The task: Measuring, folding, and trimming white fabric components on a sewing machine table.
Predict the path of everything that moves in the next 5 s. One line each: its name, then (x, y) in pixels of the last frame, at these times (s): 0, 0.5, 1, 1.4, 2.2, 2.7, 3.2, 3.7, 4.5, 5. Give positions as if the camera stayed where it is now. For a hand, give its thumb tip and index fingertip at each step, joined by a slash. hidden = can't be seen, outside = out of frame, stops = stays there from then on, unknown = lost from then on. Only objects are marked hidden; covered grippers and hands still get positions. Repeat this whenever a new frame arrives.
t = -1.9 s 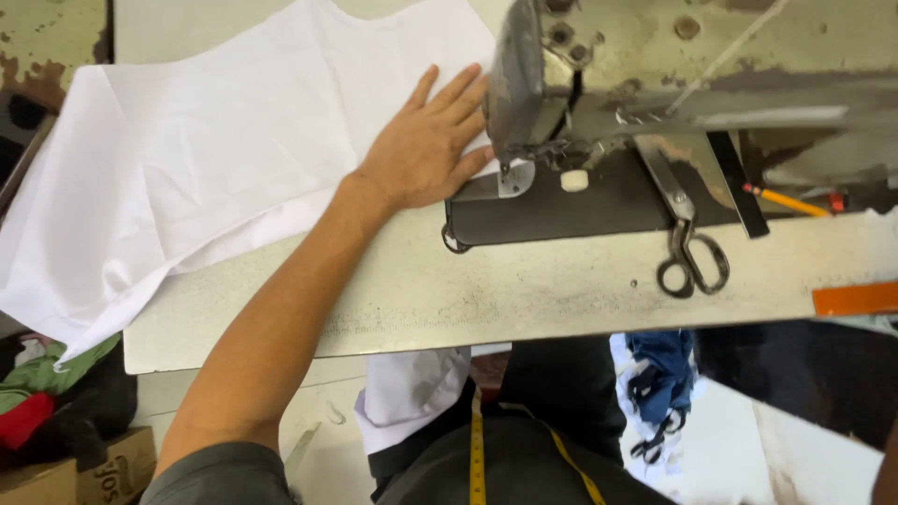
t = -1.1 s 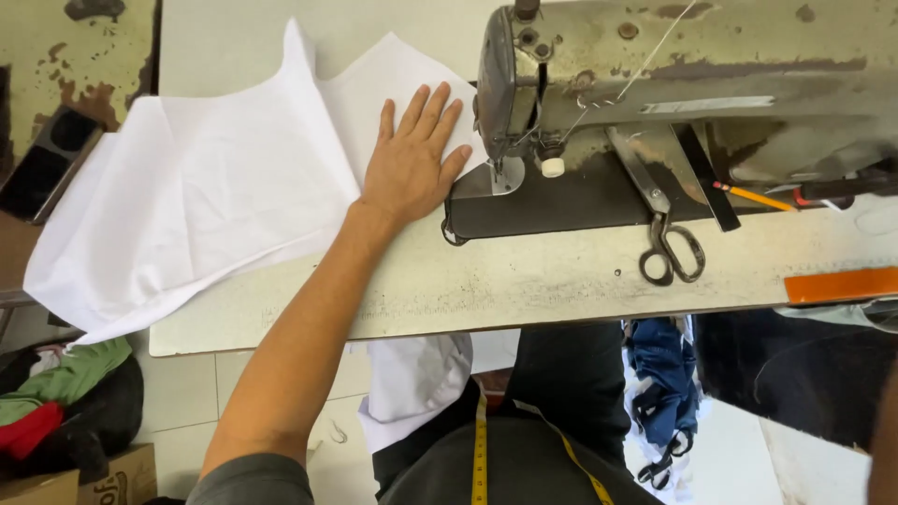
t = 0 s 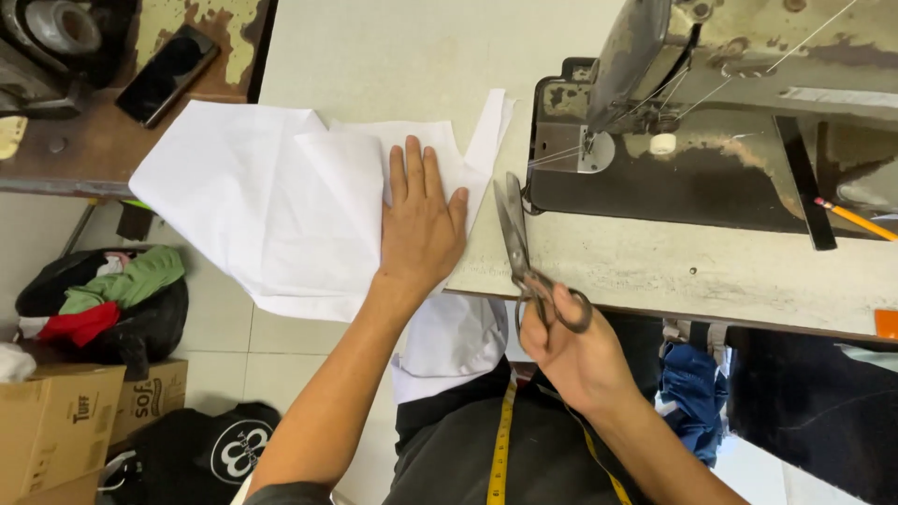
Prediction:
white fabric shirt panel: (316, 210) (372, 223) (391, 149) (365, 207) (349, 215) (378, 222) (390, 229) (401, 232) (343, 211) (394, 203)
large metal tailor's scissors: (521, 264) (686, 255) (724, 203) (792, 175) stops
left hand: (461, 192)/(426, 151) (502, 195)/(475, 146) (422, 47)/(409, 6) (384, 117)/(365, 76) (337, 143)/(291, 121) (384, 161)/(330, 129) (385, 167)/(331, 134) (239, 115)/(245, 120) (476, 209)/(476, 155) (584, 222)/(581, 216)
right hand: (557, 290)/(513, 280) (676, 301)/(695, 253) (677, 263)/(714, 212) (508, 315)/(543, 236) (581, 252)/(561, 251) (599, 226)/(576, 202) (629, 213)/(636, 172) (557, 259)/(600, 190) (529, 260)/(569, 184) (627, 240)/(622, 225)

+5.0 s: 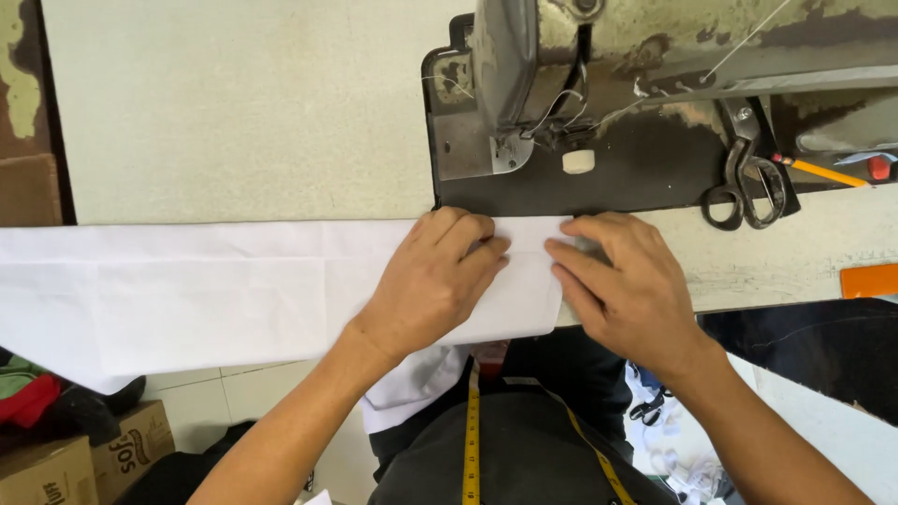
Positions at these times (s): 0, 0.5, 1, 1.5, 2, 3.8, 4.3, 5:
white fabric shirt panel: (260, 295) (278, 276) (278, 275) (284, 268) (282, 269) (292, 293) (308, 284) (187, 286)
left hand: (504, 254)/(499, 248) (507, 239)/(502, 247) (510, 237)/(494, 259) (517, 241)/(504, 252) (518, 237)/(510, 244) (439, 267)/(433, 198) (21, 202)/(26, 239) (406, 225)/(414, 175)
right hand: (559, 264)/(550, 247) (574, 268)/(565, 250) (576, 262)/(568, 243) (551, 278)/(554, 250) (552, 278)/(557, 245) (516, 285)/(521, 206) (560, 280)/(563, 197) (465, 279)/(480, 184)

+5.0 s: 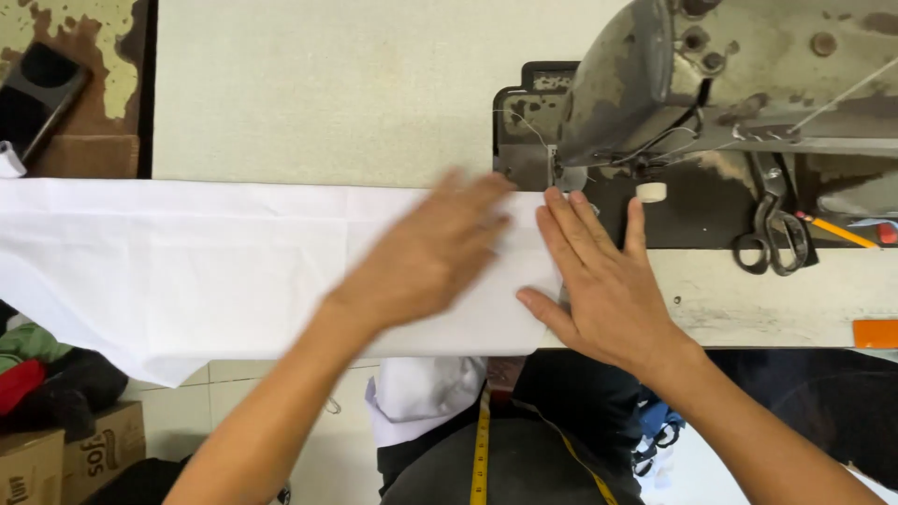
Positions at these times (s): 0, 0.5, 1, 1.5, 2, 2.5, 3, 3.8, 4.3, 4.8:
white fabric shirt panel: (267, 269) (285, 267) (289, 260) (287, 256) (283, 266) (287, 259) (294, 257) (292, 252) (293, 257) (326, 258)
left hand: (472, 237)/(486, 192) (540, 274)/(551, 224) (538, 261)/(544, 210) (533, 250)/(542, 198) (531, 262)/(540, 207) (533, 252)/(540, 198) (536, 250)/(543, 195) (536, 236)/(546, 183) (548, 201)/(548, 147) (547, 188)/(545, 124)
right hand: (520, 292)/(542, 207) (595, 187)/(615, 167) (564, 194)/(576, 197) (620, 179)/(607, 166) (579, 188)/(585, 203) (603, 154)/(610, 161) (580, 189)/(577, 202) (839, 199)/(846, 187) unknown

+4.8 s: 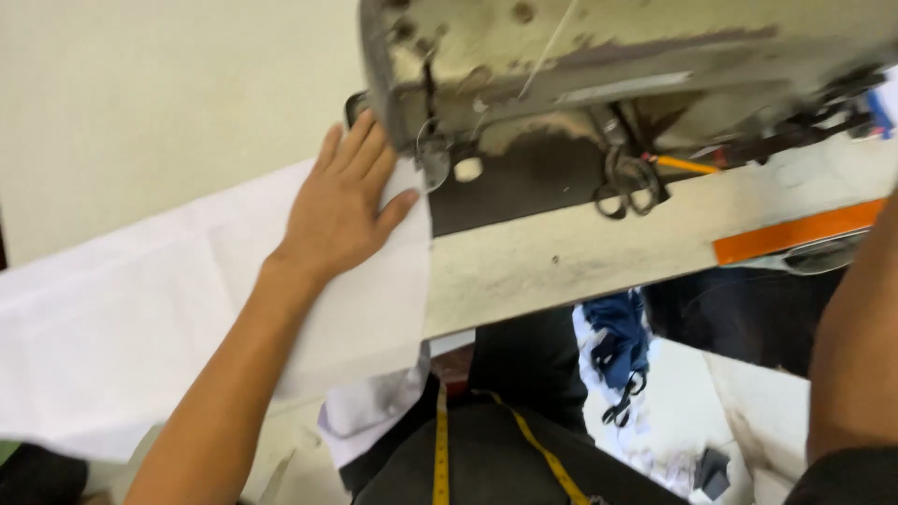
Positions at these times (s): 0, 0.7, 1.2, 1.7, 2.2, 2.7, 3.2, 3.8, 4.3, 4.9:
white fabric shirt panel: (203, 309) (153, 374) (150, 382) (177, 370) (251, 378) (258, 241) (290, 256) (351, 283) (342, 291) (339, 292)
large metal tailor's scissors: (617, 143) (512, 279) (380, 305) (498, 272) (576, 213) stops
left hand: (415, 196)/(400, 137) (304, 270)/(269, 220) (308, 287)/(272, 239) (344, 290)/(319, 232) (176, 300)/(93, 286) (388, 253)/(368, 180) (295, 81)/(294, 36) (383, 169)/(377, 120) (352, 167)/(342, 117) (353, 175)/(350, 159)
right hand: (860, 112)/(847, 125) (569, 323)/(531, 293) (403, 344)/(397, 299) (510, 329)/(509, 270) (572, 275)/(585, 216) (444, 392)/(444, 338) (406, 396)/(421, 413) (495, 386)/(483, 369) (432, 191)/(436, 190) (413, 273)/(400, 242)

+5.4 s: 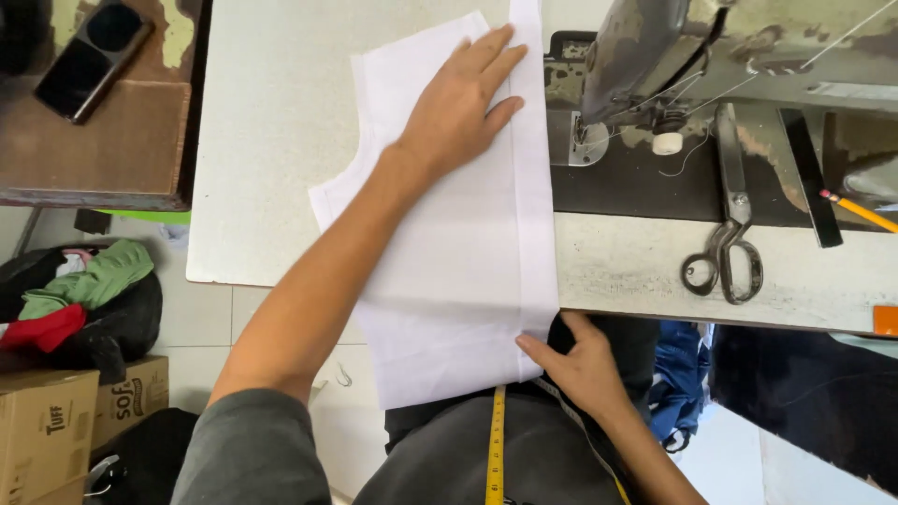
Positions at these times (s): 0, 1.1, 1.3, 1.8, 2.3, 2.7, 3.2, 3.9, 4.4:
white fabric shirt panel: (456, 217) (456, 218) (459, 218) (459, 218) (458, 208) (459, 208) (491, 200) (506, 187) (508, 188)
left hand: (519, 101)/(521, 44) (539, 218)/(530, 226) (534, 134)/(520, 151) (540, 88)/(508, 116) (528, 62)/(511, 83) (534, 64)/(514, 37) (578, 44)/(560, 41) (569, 70)/(589, 23) (598, 179)/(600, 87)
right hand: (522, 339)/(532, 311) (539, 274)/(544, 242) (531, 276)/(539, 247) (522, 258)/(531, 218) (519, 264)/(529, 219) (517, 271)/(530, 210) (547, 262)/(551, 208) (590, 223)/(594, 171) (630, 131)/(638, 143)

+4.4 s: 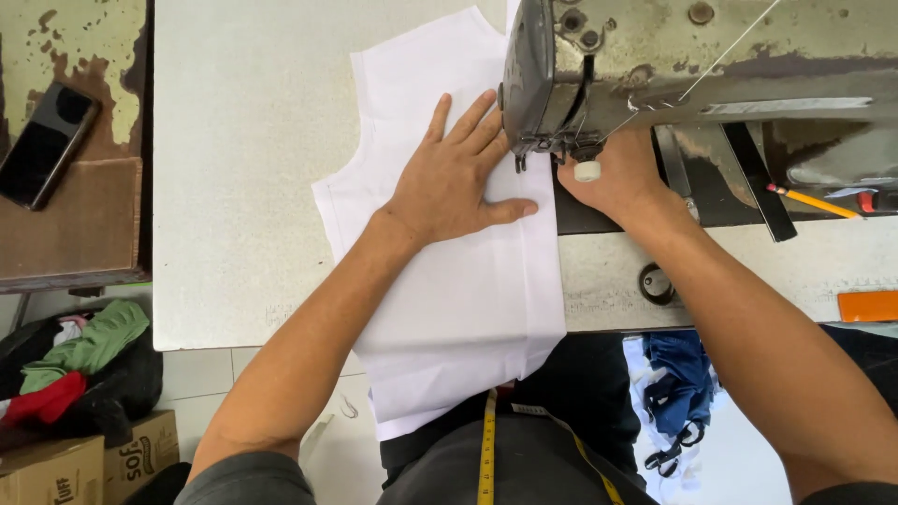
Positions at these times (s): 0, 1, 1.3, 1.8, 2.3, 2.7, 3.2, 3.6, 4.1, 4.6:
white fabric shirt panel: (452, 224) (457, 206) (452, 228) (458, 265) (456, 263) (454, 260) (452, 258) (452, 252) (454, 241) (455, 219)
left hand: (536, 207)/(526, 117) (504, 114)/(496, 72) (510, 291)/(511, 281) (550, 324)/(521, 355) (540, 303)/(518, 350) (528, 268)/(516, 309) (541, 304)/(516, 345) (569, 351)/(560, 282) (478, 239)/(484, 215) (506, 82)/(517, 83)
right hand: (570, 150)/(579, 161) (889, 294)/outside (533, 386)/(529, 363) (526, 464)/(515, 459) (522, 463)/(510, 454) (523, 460)/(510, 449) (526, 458)/(514, 453) (537, 455)/(535, 439) (532, 358)/(528, 325) (523, 341)/(529, 296)

